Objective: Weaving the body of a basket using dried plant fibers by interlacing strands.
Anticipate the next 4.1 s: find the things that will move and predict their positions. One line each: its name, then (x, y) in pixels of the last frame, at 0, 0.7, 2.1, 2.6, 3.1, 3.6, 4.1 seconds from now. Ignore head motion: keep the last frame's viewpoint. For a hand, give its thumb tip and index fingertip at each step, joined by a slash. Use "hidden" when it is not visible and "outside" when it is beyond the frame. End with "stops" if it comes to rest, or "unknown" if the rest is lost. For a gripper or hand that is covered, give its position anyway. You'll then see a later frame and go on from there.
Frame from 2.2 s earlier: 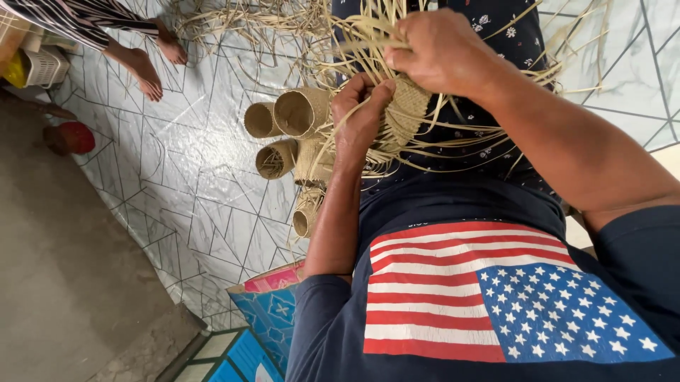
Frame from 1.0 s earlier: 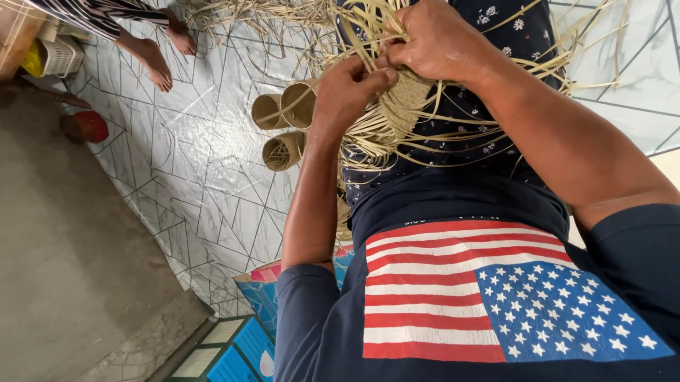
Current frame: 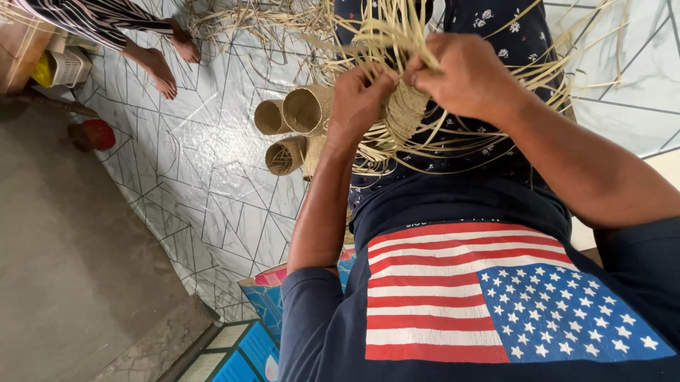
partly woven straw basket with loose strands: (402, 106) (414, 102) (402, 108) (398, 114) (402, 115) (416, 109) (410, 113)
left hand: (391, 77)/(391, 88) (400, 82)/(395, 92) (388, 79)/(393, 81) (405, 85)/(390, 84) (400, 78)/(398, 85) (403, 84)/(399, 86) (404, 83)/(402, 84)
right hand: (412, 79)/(419, 82) (395, 29)/(396, 37) (386, 60)/(390, 56) (410, 103)/(416, 105) (420, 96)/(438, 102) (414, 18)/(421, 26) (418, 74)/(413, 73)

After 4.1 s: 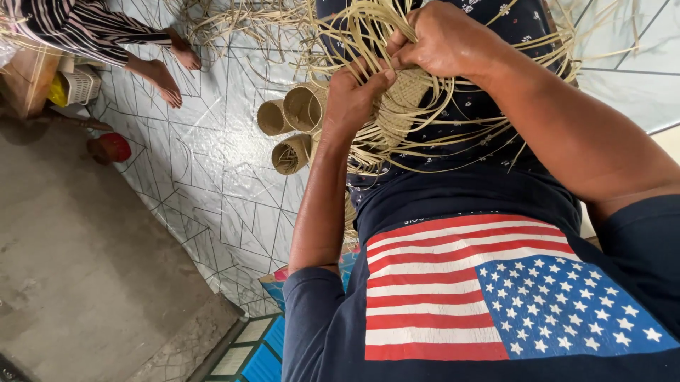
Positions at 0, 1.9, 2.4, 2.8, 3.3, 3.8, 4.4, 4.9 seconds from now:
partly woven straw basket with loose strands: (399, 104) (386, 111) (404, 106) (400, 106) (398, 111) (389, 114) (392, 116) (390, 121)
left hand: (390, 73)/(388, 74) (381, 78)/(383, 85) (396, 74)/(388, 88) (396, 84)/(390, 84) (393, 83)/(389, 81) (382, 78)/(386, 74) (390, 85)/(387, 92) (387, 86)/(385, 97)
right hand: (403, 62)/(399, 61) (416, 91)/(415, 96) (405, 60)/(406, 69) (394, 56)/(397, 49) (399, 76)/(398, 69) (399, 79)/(411, 78) (425, 85)/(418, 88) (416, 100)/(414, 108)

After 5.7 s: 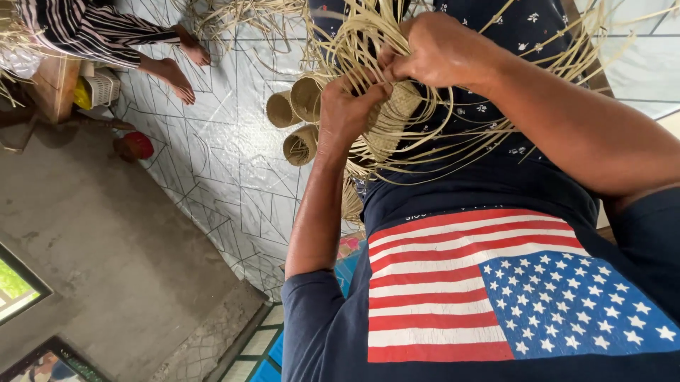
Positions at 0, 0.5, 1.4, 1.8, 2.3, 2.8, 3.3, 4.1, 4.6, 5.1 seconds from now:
partly woven straw basket with loose strands: (390, 117) (382, 127) (396, 118) (386, 122) (382, 119) (377, 120) (370, 126) (380, 135) (381, 133) (388, 132)
left hand: (385, 90)/(380, 87) (385, 79)/(378, 90) (394, 88)/(378, 104) (387, 96)/(375, 104) (380, 92)/(371, 100) (369, 86)/(369, 86) (370, 85)/(368, 95) (380, 116)/(373, 111) (378, 110)/(374, 109) (381, 114)/(375, 124)
right hand: (390, 73)/(399, 69) (398, 115)/(391, 98) (400, 55)/(397, 63) (389, 59)/(402, 68) (374, 67)/(382, 61) (379, 59)/(382, 52) (394, 103)/(406, 94) (406, 118)/(420, 119) (397, 119)/(408, 122) (374, 67)/(370, 72)

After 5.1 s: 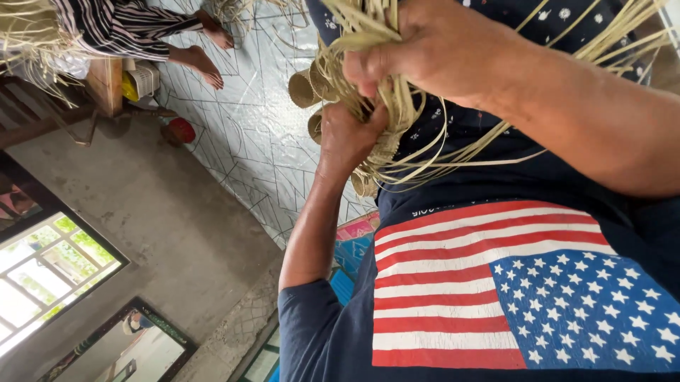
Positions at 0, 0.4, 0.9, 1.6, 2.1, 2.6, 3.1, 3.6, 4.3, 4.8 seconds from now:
partly woven straw basket with loose strands: (385, 136) (381, 127) (382, 128) (376, 145) (387, 139) (386, 140) (383, 139) (390, 140) (377, 134) (370, 134)
left hand: (381, 111)/(376, 123) (376, 101)/(371, 104) (378, 105)/(373, 110) (380, 118)/(376, 109) (386, 126)/(375, 120) (385, 128)/(376, 122) (379, 120)/(374, 120) (381, 123)/(373, 118) (372, 113)/(370, 114) (347, 93)/(356, 96)
right hand: (356, 74)/(353, 80) (384, 75)/(396, 66) (374, 90)/(373, 79) (399, 157)/(406, 144) (399, 98)/(406, 95) (413, 127)/(432, 134) (401, 123)/(412, 124) (372, 94)/(371, 92) (391, 98)/(388, 94) (390, 111)/(387, 92)

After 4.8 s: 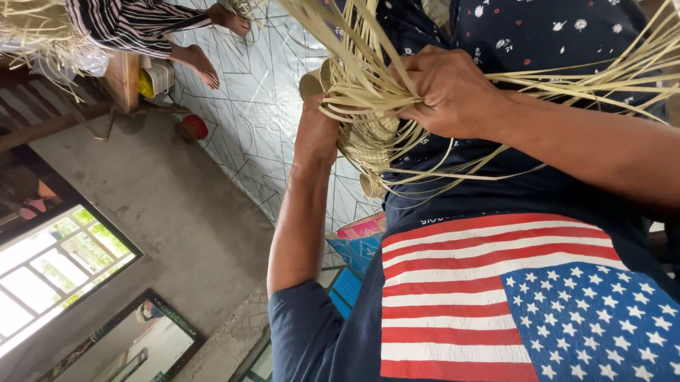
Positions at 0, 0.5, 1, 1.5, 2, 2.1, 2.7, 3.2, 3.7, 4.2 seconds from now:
partly woven straw basket with loose strands: (372, 134) (368, 134) (369, 139) (376, 132) (378, 110) (377, 102) (393, 89) (365, 79) (364, 87) (362, 96)
left hand: (350, 92)/(359, 95) (366, 97)/(365, 85) (397, 86)/(400, 63) (425, 37)/(421, 53) outside outside outside (199, 14)/(210, 14) (328, 106)/(330, 95) (334, 115)/(330, 110)
right hand: (392, 111)/(389, 91) (396, 119)/(387, 99) (423, 95)/(411, 74) (398, 135)/(407, 130) (441, 113)/(462, 42) (456, 113)/(476, 65) (551, 133)/(552, 125) (562, 152)/(575, 145) (548, 90)/(573, 28) (364, 35)/(345, 26)

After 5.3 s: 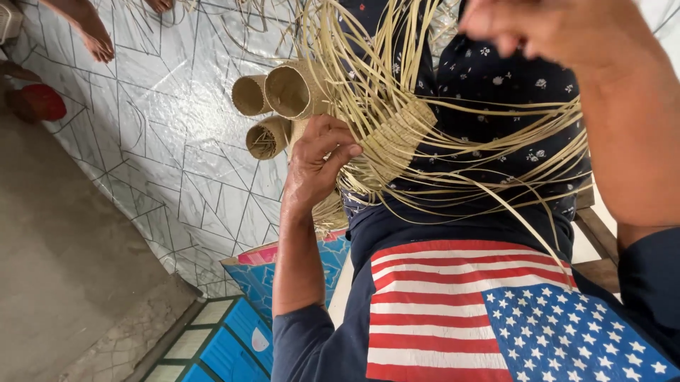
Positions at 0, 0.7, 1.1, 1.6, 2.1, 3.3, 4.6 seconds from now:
partly woven straw basket with loose strands: (394, 141) (397, 142) (396, 145) (402, 150) (393, 161) (394, 151) (414, 121)
left hand: (360, 151)/(356, 149) (364, 148)/(360, 140) (360, 150)/(351, 150) (372, 149)/(368, 146) (374, 152)/(362, 152) (378, 143)/(373, 145) (389, 111)/(377, 111)
right hand: (482, 31)/(465, 35) (430, 115)/(434, 120) (429, 118)/(429, 119) (425, 126)/(422, 130) (424, 132)/(421, 126) (407, 129)/(408, 127) (440, 198)/(465, 97)

